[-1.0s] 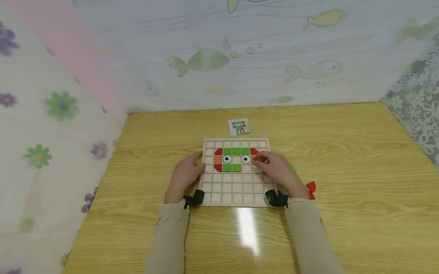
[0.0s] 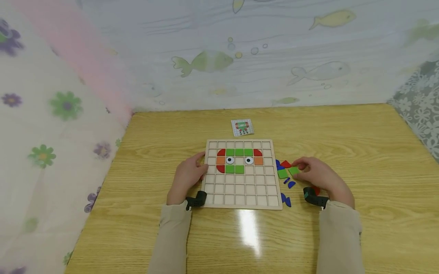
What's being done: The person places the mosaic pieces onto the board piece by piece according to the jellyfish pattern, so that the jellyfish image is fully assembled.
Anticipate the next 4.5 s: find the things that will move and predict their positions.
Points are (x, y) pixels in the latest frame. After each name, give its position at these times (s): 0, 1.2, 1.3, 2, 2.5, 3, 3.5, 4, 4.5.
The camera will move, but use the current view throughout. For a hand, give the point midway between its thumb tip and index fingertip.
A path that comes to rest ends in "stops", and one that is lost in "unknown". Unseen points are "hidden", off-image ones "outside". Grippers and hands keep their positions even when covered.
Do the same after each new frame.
green square tile: (294, 170) (280, 164) (276, 163) (256, 166) (250, 169) stops
right hand: (290, 170) (277, 160) (274, 160) (253, 165) (249, 167) (248, 169) (257, 162) (276, 157) (283, 163)

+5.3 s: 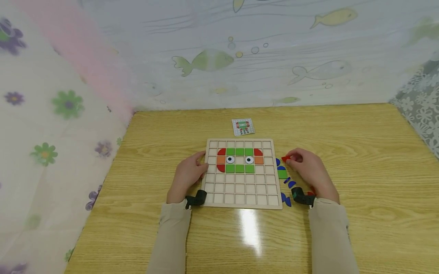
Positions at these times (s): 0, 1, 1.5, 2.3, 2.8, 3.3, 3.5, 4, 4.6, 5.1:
red quarter-circle tile: (286, 159) (262, 168) (259, 168) stops
green square tile: (283, 174) (283, 174) (283, 174) (283, 174) (283, 174) (283, 174) (282, 173) (282, 170) (281, 167) (281, 163)
right hand: (284, 159) (261, 166) (257, 167) (257, 166) (268, 159) (282, 166) (283, 172) (281, 172) (280, 169) (279, 161)

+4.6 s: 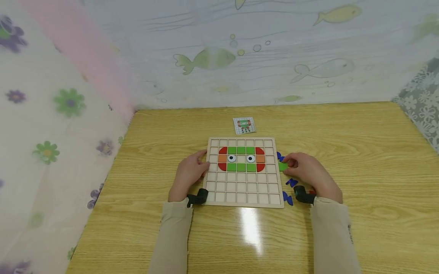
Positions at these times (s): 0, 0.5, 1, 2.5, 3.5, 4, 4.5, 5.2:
green square tile: (283, 166) (282, 162) (263, 163) (241, 177) stops
red quarter-circle tile: (318, 188) (318, 188) (318, 188) (318, 188) (318, 188) (318, 188) (318, 191) (310, 179)
right hand: (281, 168) (280, 159) (260, 160) (239, 173) (292, 167) (312, 183) (313, 193) (302, 178)

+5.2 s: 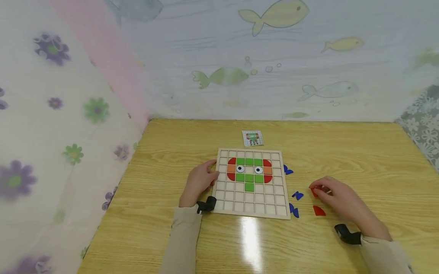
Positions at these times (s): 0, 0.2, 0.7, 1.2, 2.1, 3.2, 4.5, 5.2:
red quarter-circle tile: (316, 191) (305, 186) (278, 184) (265, 185) (258, 187) stops
right hand: (309, 189) (299, 186) (272, 185) (260, 181) (255, 185) (278, 178) (314, 209) (310, 205)

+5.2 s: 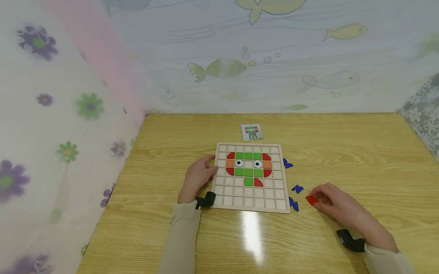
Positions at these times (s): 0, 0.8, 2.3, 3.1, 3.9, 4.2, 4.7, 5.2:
red quarter-circle tile: (312, 200) (302, 197) (258, 180) (239, 182) stops
right hand: (309, 199) (295, 197) (255, 179) (238, 180) (254, 170) (266, 165) (283, 162) (283, 163)

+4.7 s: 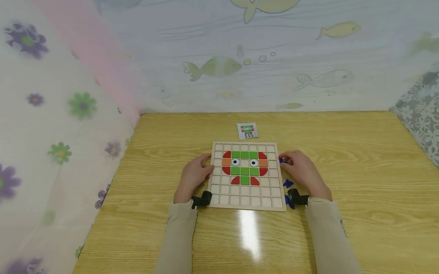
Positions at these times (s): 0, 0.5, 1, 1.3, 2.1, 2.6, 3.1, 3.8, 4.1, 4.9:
blue semicircle tile: (281, 161) (281, 162) (282, 162) (281, 162) (268, 165) (246, 178) (236, 189) stops
right hand: (278, 161) (279, 161) (279, 163) (278, 162) (264, 163) (243, 177) (232, 185) (230, 187) (230, 189) (235, 182)

